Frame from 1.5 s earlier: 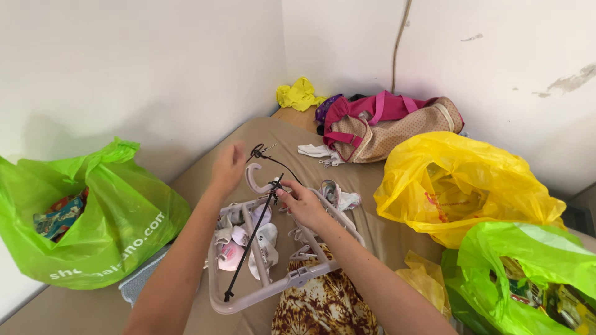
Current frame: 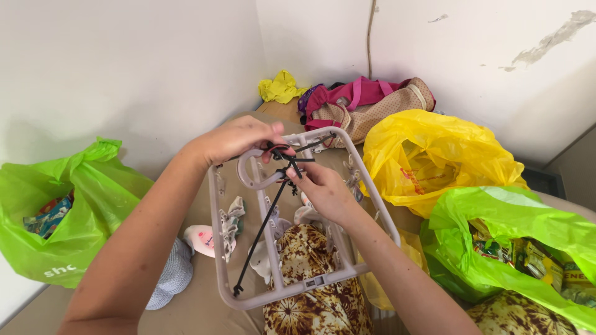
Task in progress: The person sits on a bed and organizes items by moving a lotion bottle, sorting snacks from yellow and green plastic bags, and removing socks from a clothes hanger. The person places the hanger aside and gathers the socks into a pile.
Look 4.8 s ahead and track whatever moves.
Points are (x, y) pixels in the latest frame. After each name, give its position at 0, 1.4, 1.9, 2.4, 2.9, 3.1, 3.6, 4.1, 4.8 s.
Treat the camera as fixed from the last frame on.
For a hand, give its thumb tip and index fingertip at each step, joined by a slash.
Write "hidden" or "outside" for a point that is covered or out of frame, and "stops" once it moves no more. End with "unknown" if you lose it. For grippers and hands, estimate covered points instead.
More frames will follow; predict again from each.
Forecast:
lilac plastic clip hanger: (298, 219) (300, 229) (291, 234) (288, 234) (297, 223) (295, 224) (300, 229) (304, 233) (297, 231)
left hand: (283, 125)/(288, 149) (280, 142)/(296, 134) (283, 145)/(287, 144) (279, 155)/(283, 153) (275, 160)/(282, 153) (275, 161)/(282, 157) (280, 160)/(292, 155) (281, 159)/(295, 152) (285, 169)/(294, 162)
right hand: (290, 172)/(288, 170) (292, 168)/(290, 178) (289, 165)/(286, 169) (285, 171)/(282, 175) (284, 173)/(289, 180) (283, 175)/(290, 181) stops

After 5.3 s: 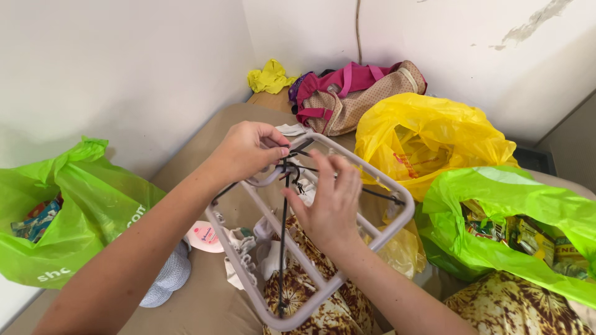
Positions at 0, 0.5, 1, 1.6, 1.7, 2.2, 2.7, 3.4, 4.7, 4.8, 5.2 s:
lilac plastic clip hanger: (305, 223) (288, 218) (286, 221) (282, 224) (281, 225) (288, 232) (291, 238) (310, 172) (398, 93) (398, 96) (345, 66)
lavender sock: hidden hidden hidden hidden hidden hidden hidden (280, 193) hidden hidden (303, 141)
white sock with green toe: hidden hidden hidden hidden hidden hidden hidden (276, 264) (327, 193) (377, 208) (372, 180)
left hand: (284, 152)/(284, 149) (286, 151)/(296, 151) (288, 150)/(299, 147) (294, 163)/(300, 157) (295, 163)/(300, 157) (298, 172)/(304, 165) (299, 180)/(297, 155) (241, 145)/(225, 117) (343, 71)/outside (309, 89)/(299, 22) outside
right hand: (290, 191)/(312, 159) (298, 189)/(305, 162) (307, 190)/(314, 163) (304, 192)/(307, 171) (306, 192)/(306, 175) (317, 190)/(312, 175) (311, 187)/(324, 167) (304, 47)/(333, 36) outside outside outside

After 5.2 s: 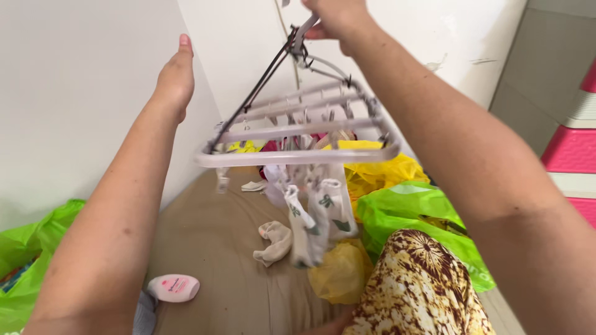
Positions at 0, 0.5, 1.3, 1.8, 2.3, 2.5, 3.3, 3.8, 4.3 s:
lilac plastic clip hanger: (298, 126) (300, 158) (278, 165) (271, 182) (293, 175) (304, 164) (286, 164) (277, 182) (258, 195)
pastel tie-dye pair of socks: hidden hidden (225, 206) (213, 203) (239, 218) (245, 207) (233, 189) (217, 196) (213, 212)
white ankle sock: hidden hidden (265, 184) (248, 191) (283, 204) (279, 197) (267, 175) (253, 197) (254, 202)
lavender sock: (275, 186) hidden hidden (272, 208) (291, 191) (298, 184) hidden hidden (283, 219)
white sock with green toe: (337, 209) (335, 195) (332, 167) (318, 188) (341, 171) (342, 153) hidden hidden hidden
left hand: (182, 42)/(186, 55) (215, 111)/(210, 100) (237, 92)/(234, 93) (251, 101)/(246, 98) (245, 102)/(240, 91) (254, 113)/(237, 89) (236, 164)/(214, 143) (201, 188)/(206, 185) (184, 198)/(171, 186)
right hand: outside/(309, 0) (291, 36)/(290, 36) (261, 70)/(255, 69) (278, 87)/(274, 88) (269, 66)/(266, 68) (263, 60)/(259, 59) (261, 58)/(258, 52) (280, 69)/(278, 67) (278, 100)/(275, 96)

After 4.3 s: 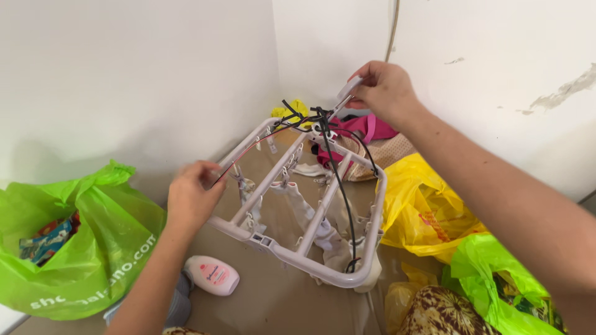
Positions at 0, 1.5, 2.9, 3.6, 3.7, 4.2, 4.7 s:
lilac plastic clip hanger: (303, 197) (299, 215) (314, 206) (341, 176) (343, 178) (347, 158) (348, 157)
pastel tie-dye pair of socks: (250, 205) (262, 216) (266, 245) (292, 241) (291, 253) (291, 299) (291, 299)
white ankle sock: (296, 205) (289, 201) hidden (295, 207) (295, 208) (296, 202) (307, 217)
lavender sock: (324, 233) (308, 231) (323, 232) (331, 222) (332, 221) (339, 212) (346, 221)
left hand: (222, 180)/(211, 163) (258, 206)/(258, 208) (267, 224)/(246, 207) (289, 217)/(293, 224) (292, 223)/(296, 231) (297, 207)/(277, 190) (300, 193)/(304, 192)
right hand: (354, 89)/(352, 83) (337, 162)/(359, 138) (259, 197)/(254, 202) (272, 181)/(273, 184) (272, 178)/(275, 186) (284, 176)/(286, 184) (308, 183)/(310, 184)

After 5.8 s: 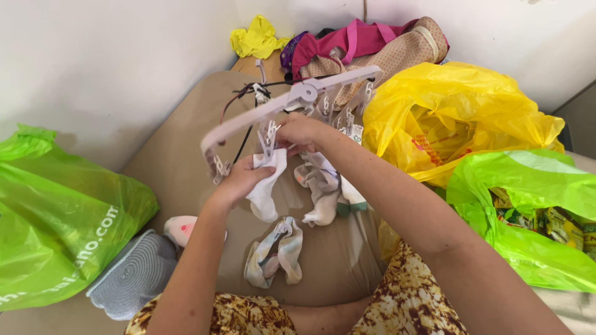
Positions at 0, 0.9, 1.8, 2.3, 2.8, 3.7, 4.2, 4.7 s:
lilac plastic clip hanger: (291, 112) (260, 126) (268, 127) (269, 124) (251, 112) (242, 138) (266, 191) (267, 184)
white ankle sock: (265, 184) (256, 210) stops
lavender sock: (324, 172) (313, 166) (256, 224) (238, 251) stops
white sock with green toe: (352, 191) (347, 189) (347, 179) (347, 174) (344, 169) (345, 172) (344, 175) (345, 170)
left hand: (271, 171)/(274, 163) (270, 144)/(265, 142) (277, 202)/(271, 202) (299, 149)/(288, 153) (301, 153)/(295, 153) (297, 209)/(304, 208) (311, 247)/(313, 247) (301, 232)/(289, 217)
right hand: (275, 139)/(273, 142) (309, 156)/(318, 146) (281, 131)/(289, 137) (292, 133)/(292, 132) (288, 120)/(287, 116) (280, 162)/(288, 168) (284, 165)/(292, 167) (288, 181)/(293, 179)

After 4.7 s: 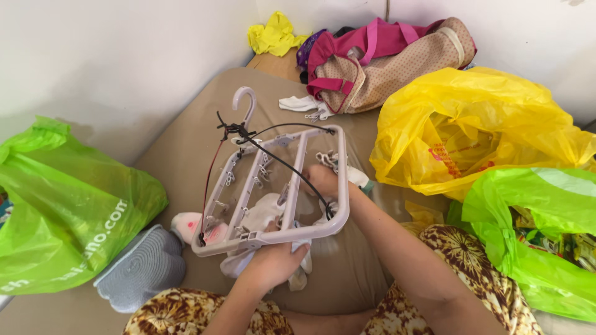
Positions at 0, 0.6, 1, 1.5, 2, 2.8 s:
lilac plastic clip hanger: (275, 189) (304, 185) (301, 187) (298, 186) (284, 182) (214, 158)
white sock with green toe: (358, 179) (344, 169) (343, 177) (342, 176) (342, 173) (296, 298)
cream sock: (300, 103) (300, 103) (300, 103) (300, 103) (347, 99) (360, 177)
left hand: (307, 244)/(295, 226) (263, 159)/(238, 128) (259, 159)/(258, 150) (279, 162)/(282, 150) (264, 157)/(268, 152) (144, 15)/(154, 19)
right hand: (297, 186)/(303, 184) (386, 195)/(379, 192) (318, 108)/(317, 104) (317, 123)/(318, 118) (374, 77)/(375, 73) (397, 111)/(380, 108)

